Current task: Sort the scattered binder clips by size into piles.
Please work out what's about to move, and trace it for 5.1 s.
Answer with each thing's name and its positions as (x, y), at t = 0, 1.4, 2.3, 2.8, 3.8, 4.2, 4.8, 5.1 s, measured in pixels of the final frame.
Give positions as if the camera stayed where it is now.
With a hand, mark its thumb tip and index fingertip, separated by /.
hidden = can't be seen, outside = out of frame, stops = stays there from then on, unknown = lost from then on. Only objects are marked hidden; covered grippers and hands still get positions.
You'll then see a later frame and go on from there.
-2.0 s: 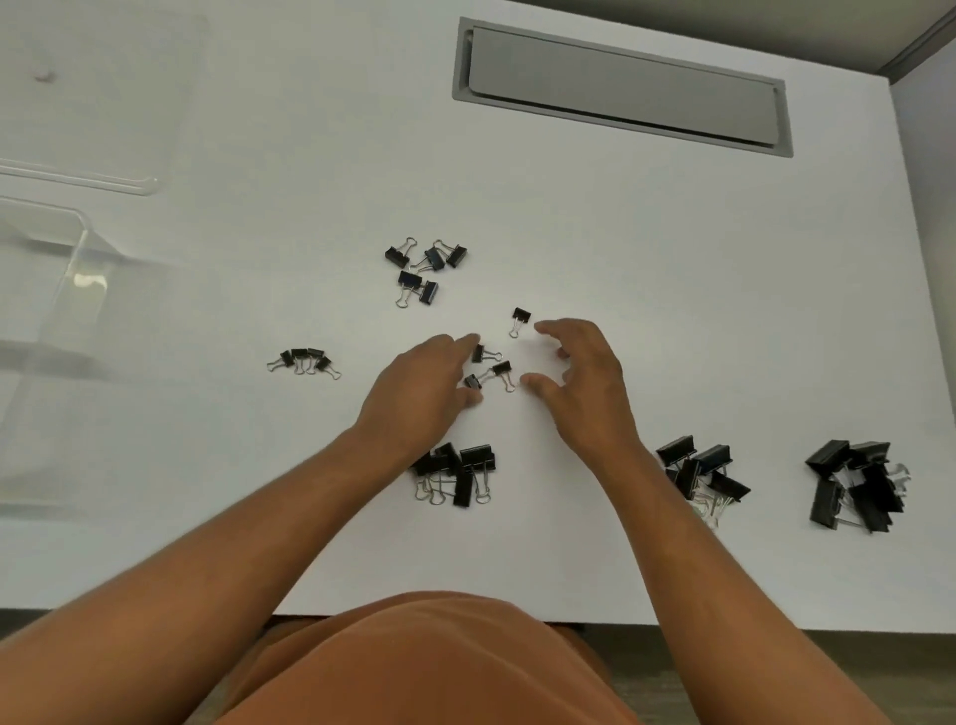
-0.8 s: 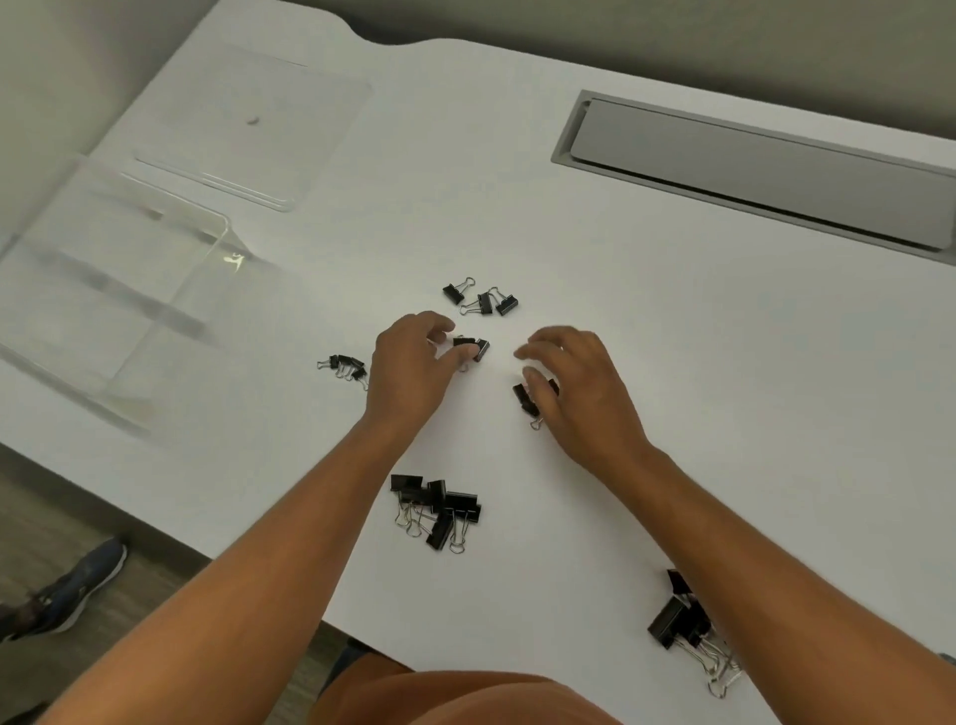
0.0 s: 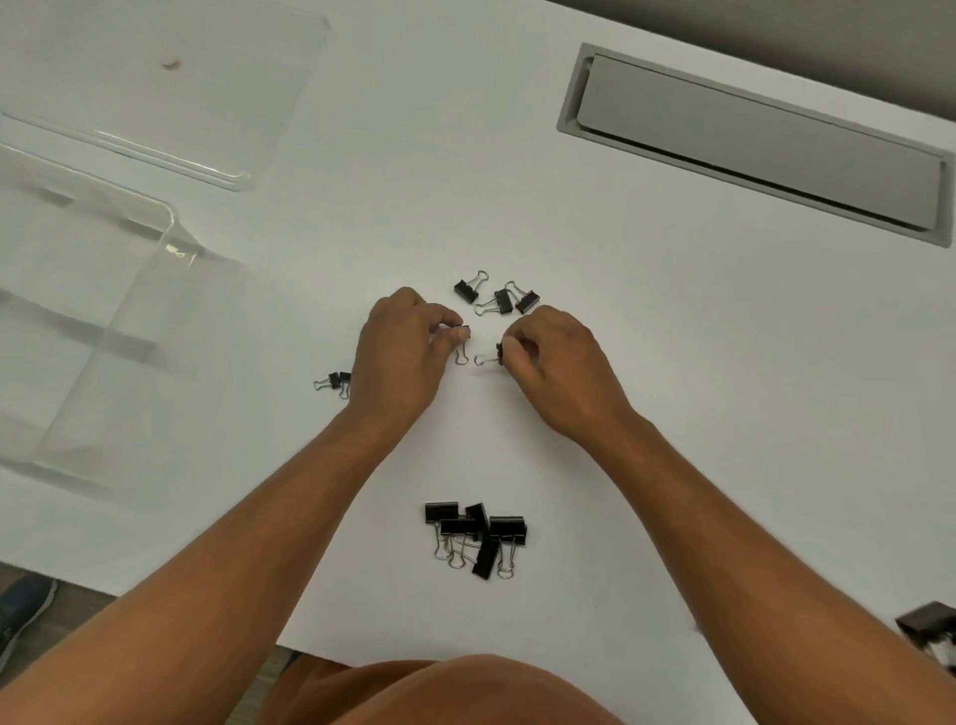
bunch of small black binder clips: hidden (571, 405) (571, 405) (571, 405) (571, 405) (595, 394) (769, 388) (862, 384)
bunch of medium-small black binder clips: (494, 303) (494, 303) (494, 303) (494, 303) (494, 303) (498, 297) (621, 312) (682, 319)
left hand: (461, 324)/(459, 322) (451, 522)/(458, 494) (398, 559)/(367, 501) (422, 558)/(414, 478) (485, 385)/(480, 318) (527, 333)/(522, 289) (701, 317)/(695, 303) (810, 455)/(800, 394)
right hand: (510, 345)/(513, 356) (517, 530)/(529, 514) (548, 574)/(553, 533) (486, 587)/(546, 498) (559, 428)/(546, 380) (607, 410)/(575, 395) (852, 376)/(818, 354) outside

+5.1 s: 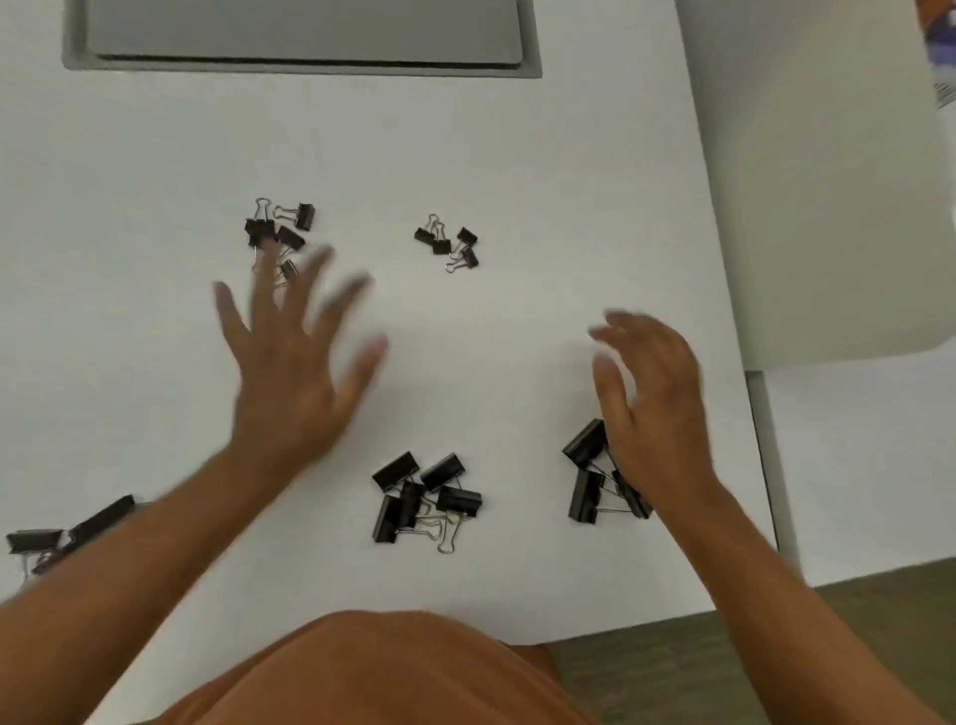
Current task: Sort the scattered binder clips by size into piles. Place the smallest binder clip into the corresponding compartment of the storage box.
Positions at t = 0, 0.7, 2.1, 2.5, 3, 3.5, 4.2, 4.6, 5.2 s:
bunch of tiny black binder clips: outside outside outside outside outside outside (68, 425) (315, 366) (315, 349)
bunch of small black binder clips: (448, 244) (448, 244) (464, 243) (429, 234) (402, 234) (418, 242) stops
bunch of medium black binder clips: (72, 538) (72, 538) hidden hidden hidden (82, 555) (257, 444) (404, 372) (396, 356)
bunch of large black binder clips: (424, 498) (425, 353) (513, 369) (535, 370) (559, 376) stops
bunch of extra-large black binder clips: (600, 472) (575, 304) (553, 226) stops
left hand: (377, 336)/(361, 278) (440, 369)/(436, 344) (476, 280)/(476, 254) (439, 255)/(441, 243) (325, 253)/(298, 206) outside (9, 484)/outside (264, 408)/(295, 363) (293, 371)/(297, 343)
right hand: (608, 356)/(598, 331) (557, 299)/(586, 270) (476, 390)/(499, 343) (507, 381)/(523, 345) (389, 272)/(371, 227) (81, 602)/(21, 541) (221, 473)/(216, 427) (375, 390)/(393, 352) (386, 348)/(397, 319)

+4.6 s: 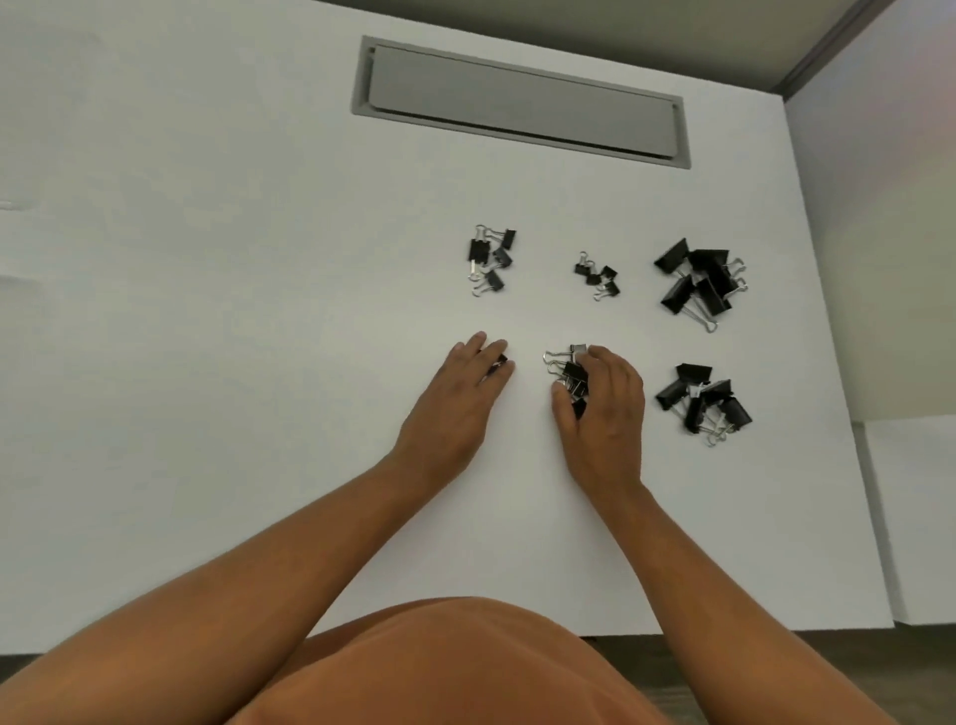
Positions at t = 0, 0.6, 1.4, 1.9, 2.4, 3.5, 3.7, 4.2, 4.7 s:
bunch of tiny black binder clips: (496, 363) (499, 349) (488, 349) (451, 359) (442, 371) (393, 413) (414, 406) (448, 370) (422, 374)
bunch of medium black binder clips: (574, 378) (583, 361) (606, 374) stops
left hand: (466, 389)/(498, 355) (510, 359)/(515, 337) (482, 348)/(487, 351) (453, 366)/(454, 352) (440, 379)/(436, 364) (392, 423)/(390, 408) (415, 420)/(412, 404) (454, 384)/(448, 372) (428, 389)/(422, 377)
right hand: (564, 385)/(581, 357) (595, 349)/(602, 329) (502, 361)/(495, 332) (536, 351)/(537, 327) (481, 362)/(484, 345) (499, 409)/(485, 395) (528, 351)/(511, 339) (500, 360)/(501, 332) (521, 359)/(504, 362)

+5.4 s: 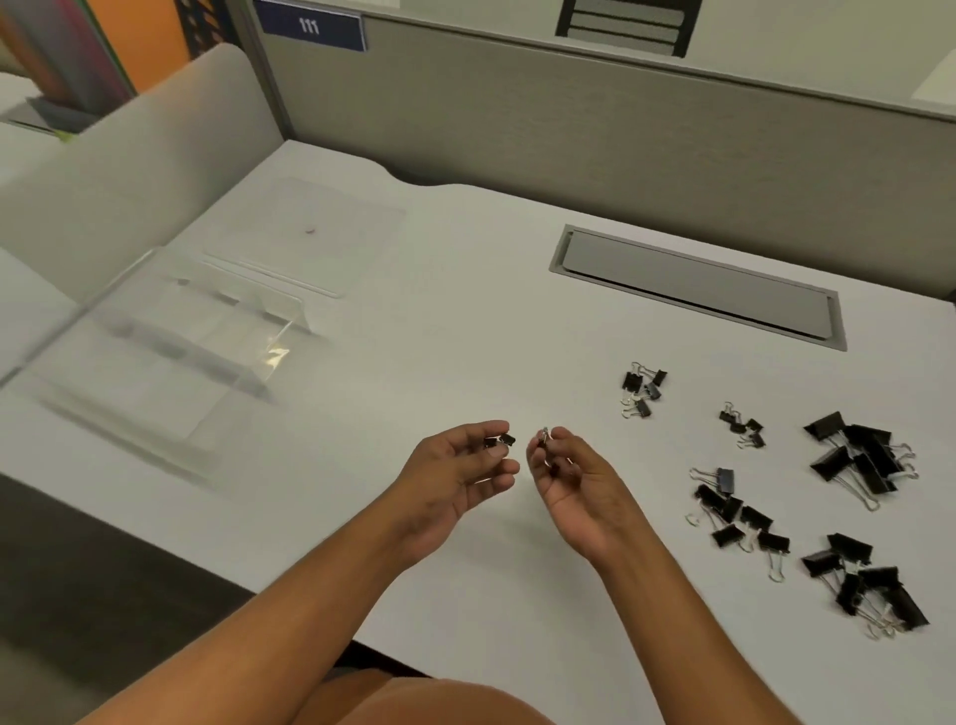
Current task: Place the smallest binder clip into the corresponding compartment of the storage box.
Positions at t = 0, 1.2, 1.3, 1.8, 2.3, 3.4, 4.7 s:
bunch of tiny black binder clips: (500, 441) (96, 388) (99, 389) (126, 367) (126, 346) stops
left hand: (504, 450)/(510, 431) (15, 366)/(26, 360) (19, 369)/(30, 362) (36, 347)/(38, 334) (22, 333)/(38, 322) (481, 430)/(499, 418) (607, 397)/(616, 384)
right hand: (540, 443)/(550, 436) (60, 300)/(74, 322) (40, 289)/(47, 311) (52, 332)/(51, 333) (60, 321)/(63, 329) (509, 448)/(508, 433) (666, 421)/(666, 406)

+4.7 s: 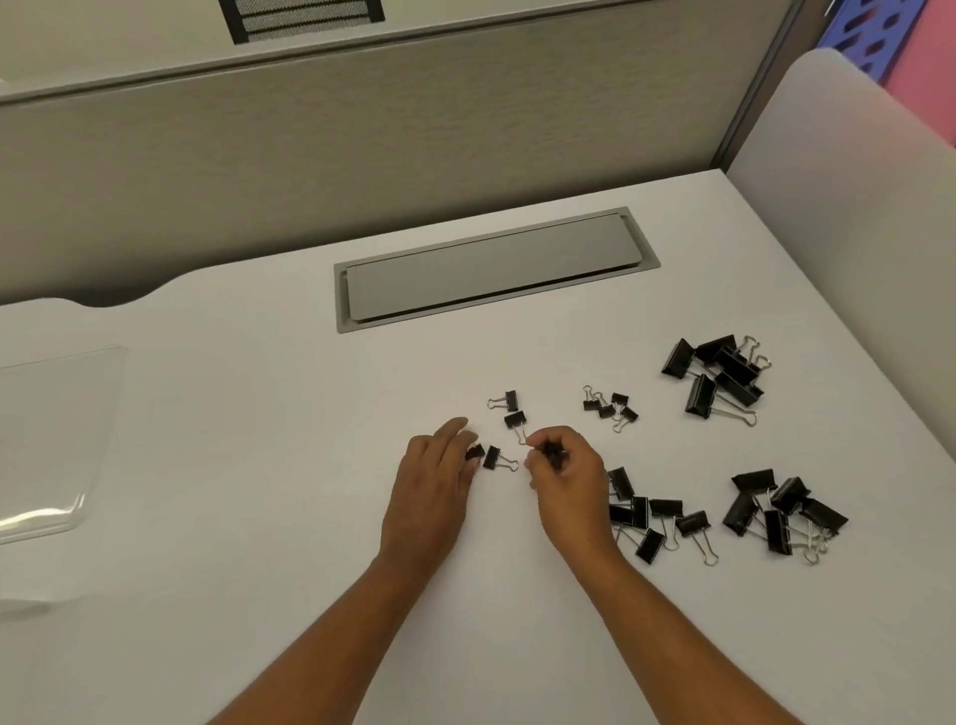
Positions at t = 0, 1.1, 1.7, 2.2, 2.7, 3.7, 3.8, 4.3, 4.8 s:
bunch of medium-small black binder clips: (505, 433) (494, 456) (502, 468) (397, 539) (182, 708) outside outside stops
left hand: (468, 459)/(469, 437) (494, 462)/(487, 441) (504, 479)/(494, 472) (420, 538)/(424, 556) outside outside outside outside outside/(133, 705)
right hand: (537, 455)/(529, 444) (534, 496)/(522, 495) (559, 563)/(545, 558) (484, 581)/(454, 556) (117, 705)/(139, 711) outside outside outside (226, 708)/(206, 693)

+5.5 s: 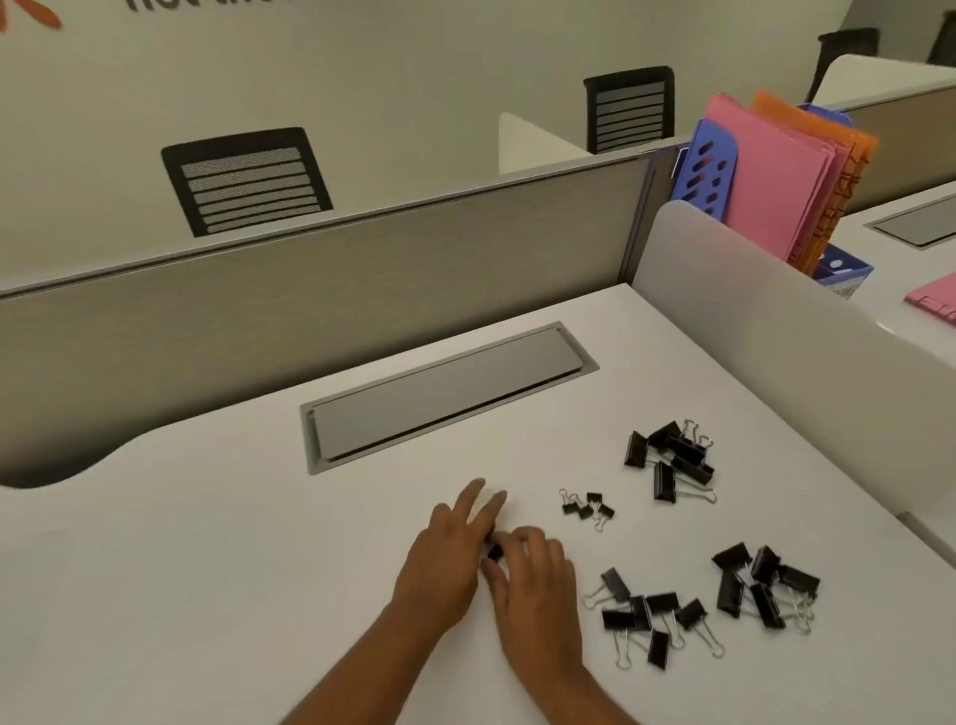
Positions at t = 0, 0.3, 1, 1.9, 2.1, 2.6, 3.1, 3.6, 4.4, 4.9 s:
left hand: (484, 537)/(501, 487) (485, 528)/(498, 520) (422, 689)/(426, 634) outside outside outside outside (560, 606)/(569, 579) (531, 493)/(538, 481) (531, 679)/(544, 663)
right hand: (485, 565)/(494, 543) (488, 558)/(493, 544) (473, 651)/(452, 643) outside outside outside outside (621, 564)/(611, 543) (621, 503)/(618, 481) (577, 510)/(586, 507)

